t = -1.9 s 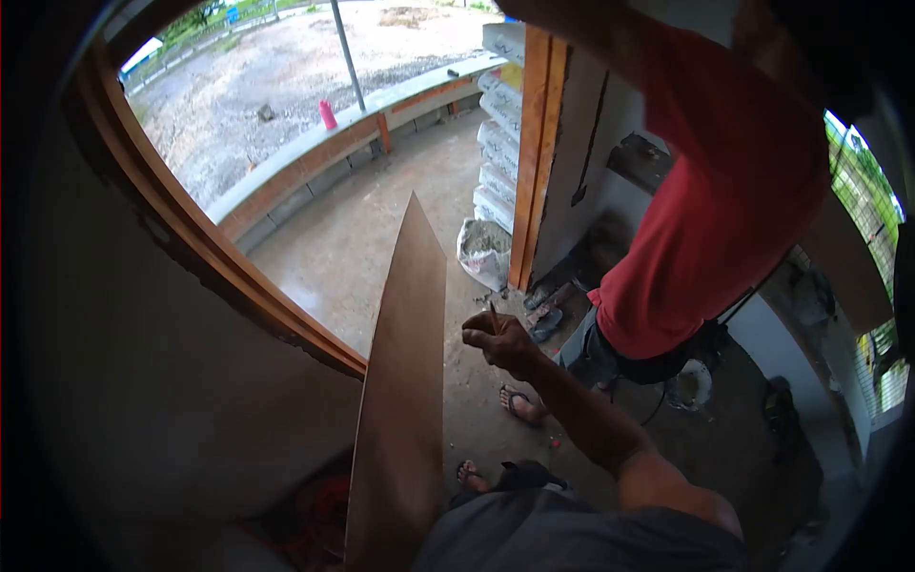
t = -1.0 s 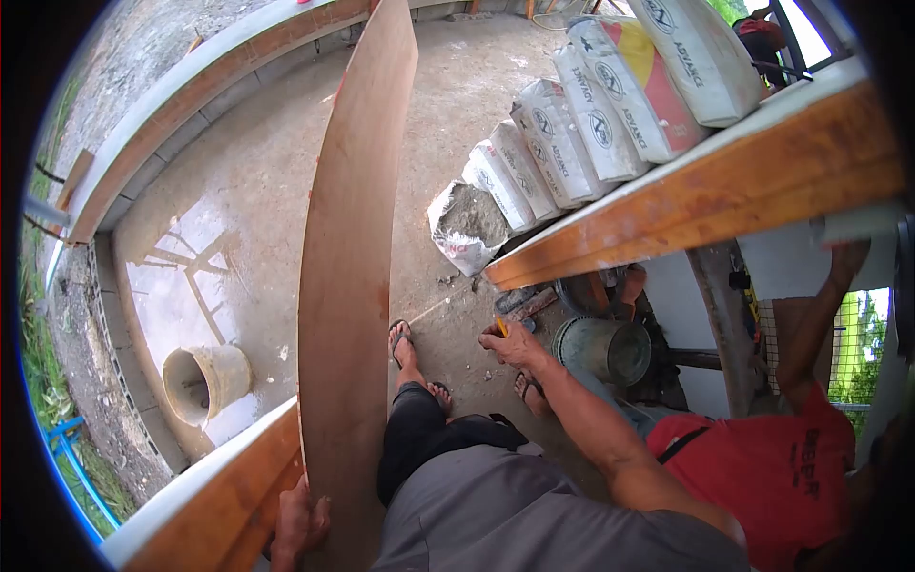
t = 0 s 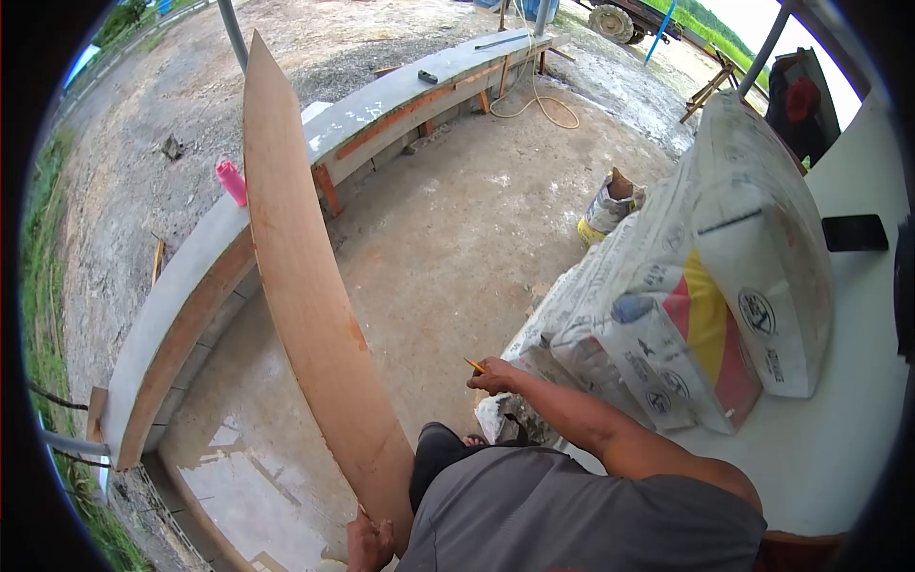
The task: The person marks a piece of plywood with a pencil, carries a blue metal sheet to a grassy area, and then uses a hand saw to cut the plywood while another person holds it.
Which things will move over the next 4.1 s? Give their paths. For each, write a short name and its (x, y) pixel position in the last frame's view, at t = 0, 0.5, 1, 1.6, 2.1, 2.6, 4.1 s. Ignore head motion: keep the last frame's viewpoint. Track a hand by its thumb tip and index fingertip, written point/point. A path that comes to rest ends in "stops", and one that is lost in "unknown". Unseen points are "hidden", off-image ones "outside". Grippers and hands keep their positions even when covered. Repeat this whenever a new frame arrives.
long plywood strip: (326, 350) (320, 179) (356, 98) (391, 56) (417, 42) (447, 47) (424, 62)
yellow pencil: (475, 366) (490, 255) (518, 207) (449, 75) (448, 62) (478, 58) (452, 67)
left hand: (385, 524)/(371, 505) (315, 285)/(315, 277) (330, 132)/(333, 134) (363, 68)/(364, 71) (383, 42)/(376, 41) (397, 35)/(390, 41) (365, 59)/(358, 65)
right hand: (469, 383)/(479, 383) (489, 269)/(486, 271) (512, 214)/(516, 218) (442, 75)/(445, 83) (443, 56)/(440, 67) (468, 55)/(467, 59) (452, 66)/(444, 68)

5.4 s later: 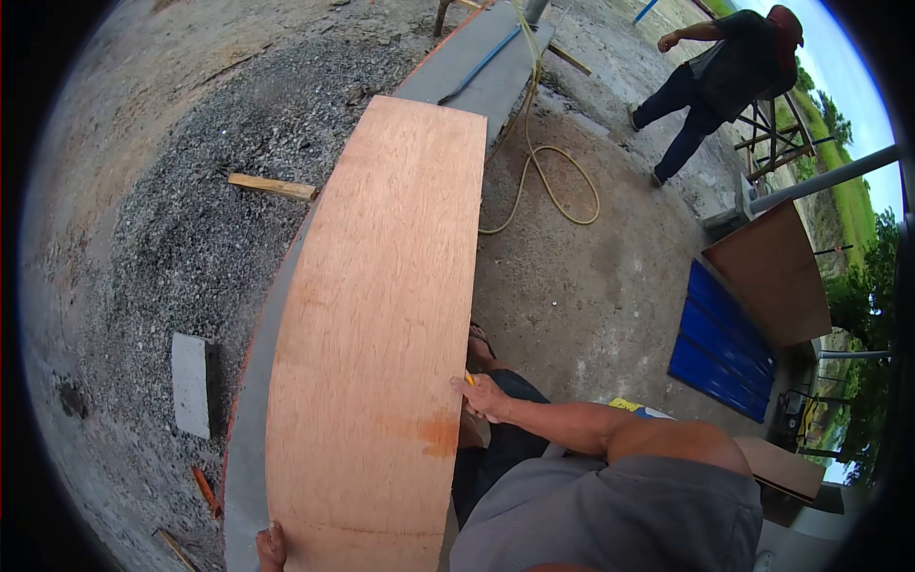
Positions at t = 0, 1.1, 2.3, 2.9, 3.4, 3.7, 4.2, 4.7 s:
long plywood strip: (369, 386) (373, 502) (471, 359) (498, 347) (504, 346) (503, 321) (504, 315) (482, 323)
yellow pencil: (469, 379) hidden (636, 403) (637, 380) (704, 300) (808, 342) hidden hidden
left hand: (272, 524)/(279, 540) (297, 544)/(306, 555) (464, 384)/(423, 385) (479, 380)/(436, 382) (448, 409)/(410, 410) (440, 414)/(403, 416) (428, 423)/(392, 424) (370, 468)/(347, 468)
right hand: (454, 380)/(457, 394) (478, 297)/(480, 308) (629, 411)/(627, 418) (633, 387)/(632, 393) (700, 309)/(693, 298) (811, 360)/(793, 345) unknown

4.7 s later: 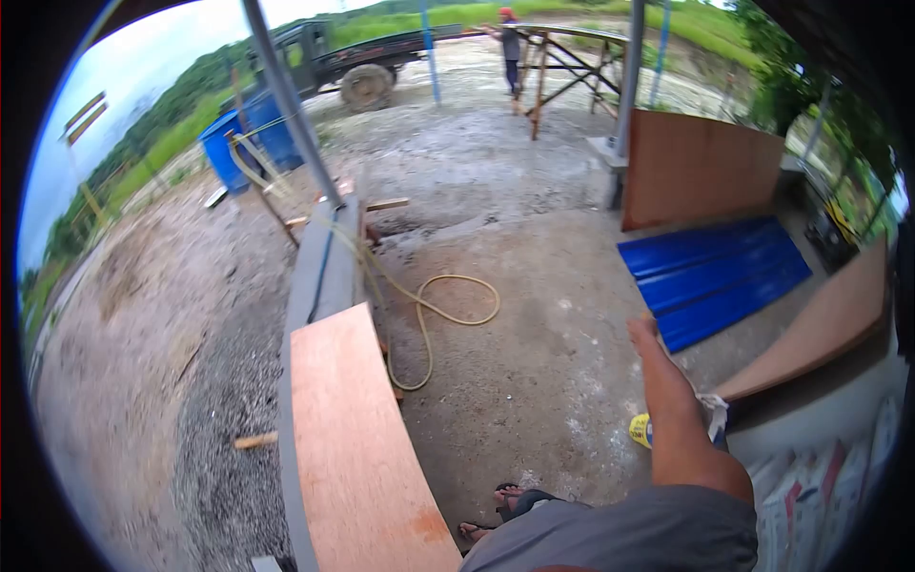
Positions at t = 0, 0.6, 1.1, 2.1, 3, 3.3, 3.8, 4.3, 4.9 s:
long plywood strip: (365, 472) outside (394, 543) outside (348, 523) (336, 495) (303, 443) (308, 480) (298, 417)
yellow pencil: outside hidden (359, 515) (420, 475) (410, 458) (406, 452) (352, 395) (353, 350) (241, 361)
left hand: (320, 571)/outside outside outside outside unknown

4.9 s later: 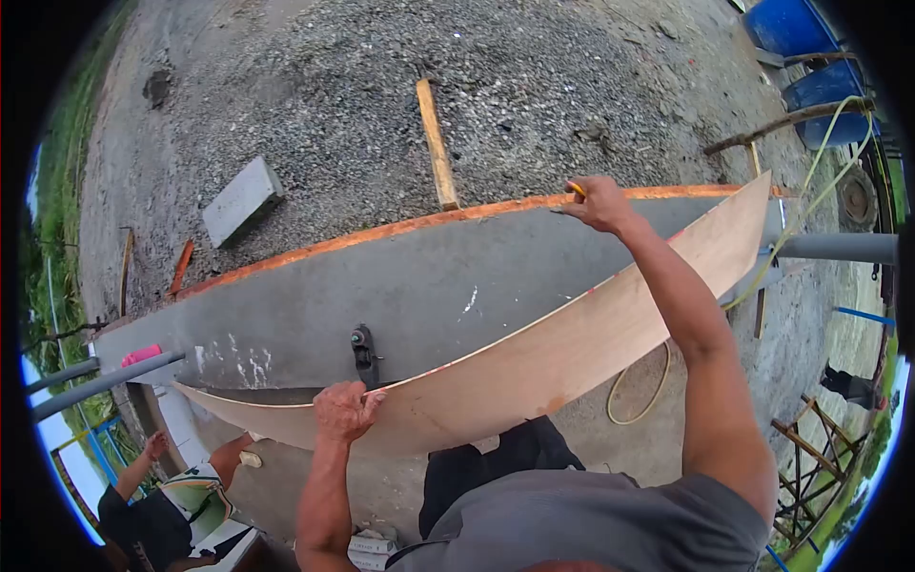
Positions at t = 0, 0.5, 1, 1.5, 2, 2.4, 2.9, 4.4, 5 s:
long plywood strip: (479, 393) (494, 392) (363, 419) (402, 399) (543, 340) (559, 300) (602, 283) (583, 323) (518, 239)
yellow pencil: (576, 189) (568, 222) (367, 348) (447, 293) (578, 205) (646, 313) (632, 349) (647, 519) (734, 450)
dark hand plane: (365, 355) (365, 355) (365, 355) (362, 342) (538, 175) (629, 287) (608, 324) (644, 491) (719, 410)
left hand: (385, 393)/(360, 402) (409, 403)/(377, 409) (404, 401)/(378, 405) (416, 385)/(396, 388) (425, 315)/(403, 327) (457, 274)/(435, 286) (461, 274)/(443, 276) (434, 457)/(428, 439) (730, 442)/(725, 428)
right hand: (572, 212)/(576, 196) (584, 243)/(580, 230) (380, 335)/(362, 340) (366, 325)/(368, 320) (543, 216)/(556, 197) (630, 303)/(625, 301) (619, 342)/(612, 338) (646, 511)/(636, 513) (726, 471)/(728, 441)

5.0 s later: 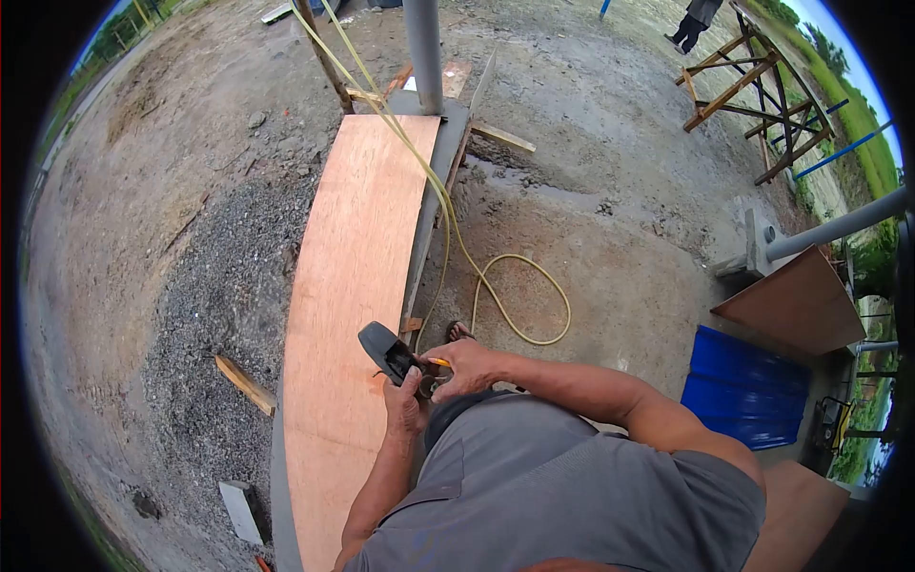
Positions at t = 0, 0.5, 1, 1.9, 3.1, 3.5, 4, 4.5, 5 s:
long plywood strip: (340, 357) (340, 357) (340, 357) (368, 250) (343, 353) stops
yellow pencil: (439, 362) (528, 178) (441, 115) (520, 124) outside (586, 29) (624, 131) (648, 313) hidden
dark hand plane: (393, 357) (382, 263) (387, 250) (410, 255) (546, 265) (587, 242) (647, 284) (742, 374) (779, 355)
blue crowbar: hidden hidden hidden (502, 183) (557, 49) (571, 76) (546, 95) (599, 321) (653, 487)
left hand: (418, 368)/(417, 358) (393, 279)/(401, 280) (384, 264)/(393, 265) (404, 276)/(412, 276) (552, 276)/(550, 285) (595, 257)/(591, 269) (642, 282)/(636, 298) (721, 352)/(720, 353) (755, 338)/(754, 328)
right hand: (439, 394)/(426, 364) (516, 188)/(523, 188) (443, 118)/(445, 114) (518, 124)/(526, 123) outside (584, 26)/(586, 22) (586, 43)/(587, 35) (646, 312)/(646, 313) (712, 513)/(707, 517)

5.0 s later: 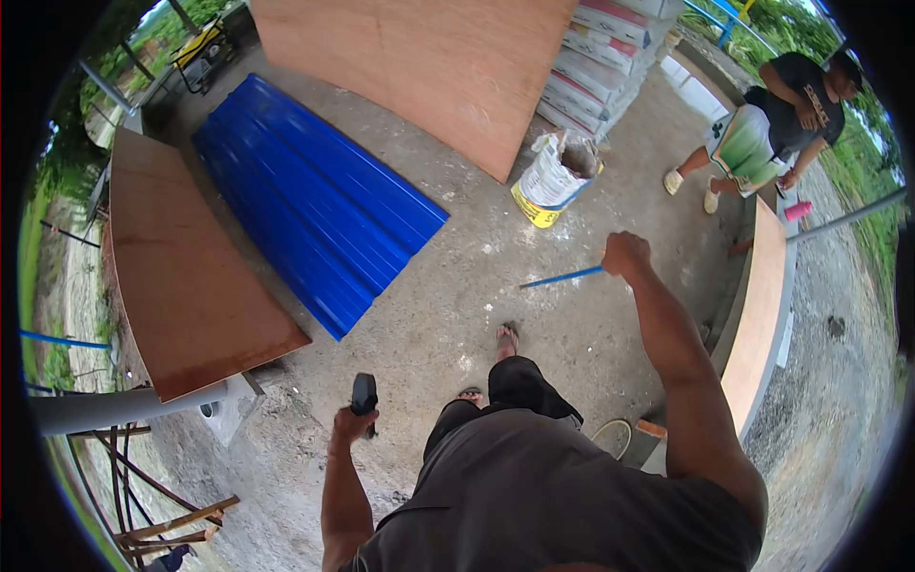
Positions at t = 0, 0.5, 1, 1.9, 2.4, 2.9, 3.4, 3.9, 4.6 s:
yellow pencil: hidden hidden hidden (304, 428) (237, 389) (240, 389) (314, 502) (410, 559) outside
dark hand plane: (365, 399) (444, 356) (450, 246) (264, 500) (216, 424) (228, 427) (239, 464) hidden hidden
blue crowbar: (568, 276) (490, 131) (461, 179) stops
left hand: (378, 415)/(366, 420) (456, 400)/(442, 417) (459, 312)/(445, 327) (300, 491)/(305, 469) (387, 531)/(404, 533) (367, 535)/(386, 532) (496, 495)/(506, 485) (525, 458)/(525, 447) (544, 536)/(539, 523)
right hand: (615, 261)/(616, 254) (535, 149)/(544, 151) (579, 262)/(592, 262) (313, 436)/(290, 437) (242, 408)/(240, 388) (251, 402)/(241, 387) (325, 498)/(322, 494) (415, 551)/(406, 550) outside

